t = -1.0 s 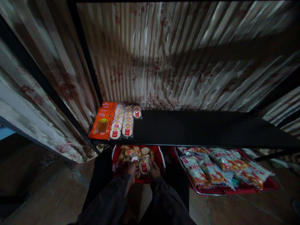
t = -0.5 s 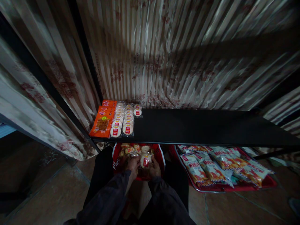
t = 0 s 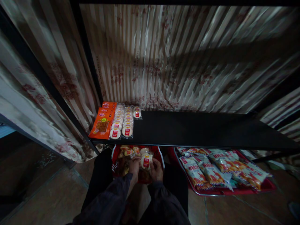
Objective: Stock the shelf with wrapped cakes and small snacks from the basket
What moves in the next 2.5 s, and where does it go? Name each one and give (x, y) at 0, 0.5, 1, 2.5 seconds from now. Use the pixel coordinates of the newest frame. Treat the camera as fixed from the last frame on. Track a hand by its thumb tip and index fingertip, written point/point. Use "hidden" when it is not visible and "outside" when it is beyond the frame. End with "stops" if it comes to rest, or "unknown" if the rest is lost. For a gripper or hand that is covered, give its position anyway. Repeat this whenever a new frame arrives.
wrapped round white cake with red label: (146, 161) (147, 156) (146, 146) (144, 130)
left hand: (141, 160)/(141, 159) (140, 155)/(142, 154) (141, 147)/(143, 147) (142, 133)/(144, 132)
right hand: (151, 161)/(152, 160) (152, 156)/(152, 154) (152, 147)/(152, 145) (147, 134)/(147, 130)

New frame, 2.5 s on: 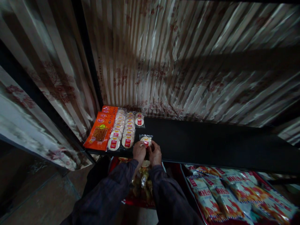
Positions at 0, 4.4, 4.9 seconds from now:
wrapped round white cake with red label: (146, 142) hidden (140, 125)

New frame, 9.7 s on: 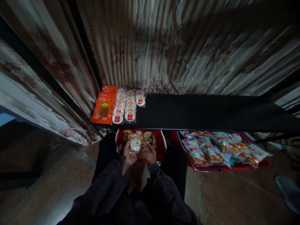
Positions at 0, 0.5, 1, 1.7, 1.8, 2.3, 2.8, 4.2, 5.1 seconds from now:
wrapped round white cake with red label: (135, 145) (135, 147) (142, 145) (145, 142) (146, 142) (146, 138) (147, 131) (147, 112) (146, 106)
right hand: (145, 144)/(143, 143) (134, 150)/(135, 145) (147, 146)/(147, 143) (148, 145)/(150, 142) (148, 145)/(150, 142) (150, 141)/(151, 139) (152, 134)/(152, 132) (151, 114)/(153, 111) (149, 109)/(151, 107)

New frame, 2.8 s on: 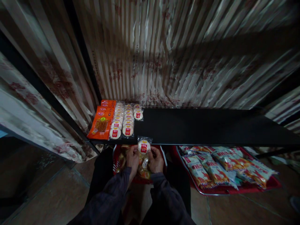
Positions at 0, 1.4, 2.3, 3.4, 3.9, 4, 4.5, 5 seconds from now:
wrapped round white cake with red label: (144, 147) (144, 127) (142, 120) (139, 117) stops
left hand: (139, 151)/(139, 147) (142, 132)/(143, 128) (144, 127)/(143, 123) (143, 125)/(142, 121) (143, 126)/(143, 121) (143, 126)/(143, 121) (143, 125)/(142, 121) (143, 125)/(143, 123)
right hand: (149, 150)/(149, 148) (148, 129)/(150, 125) (146, 123)/(148, 121) unknown

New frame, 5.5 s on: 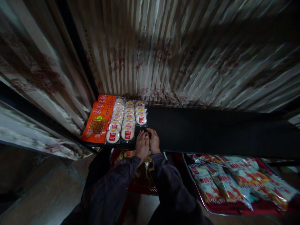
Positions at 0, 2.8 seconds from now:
left hand: (146, 136)/(147, 133) (141, 187)/(145, 174)

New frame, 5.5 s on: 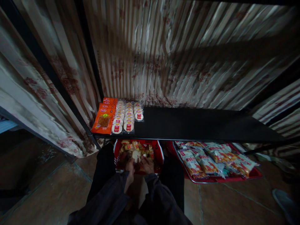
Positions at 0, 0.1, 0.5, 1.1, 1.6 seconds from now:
wrapped round white cake with red label: hidden hidden (145, 158) (146, 153) (146, 147)

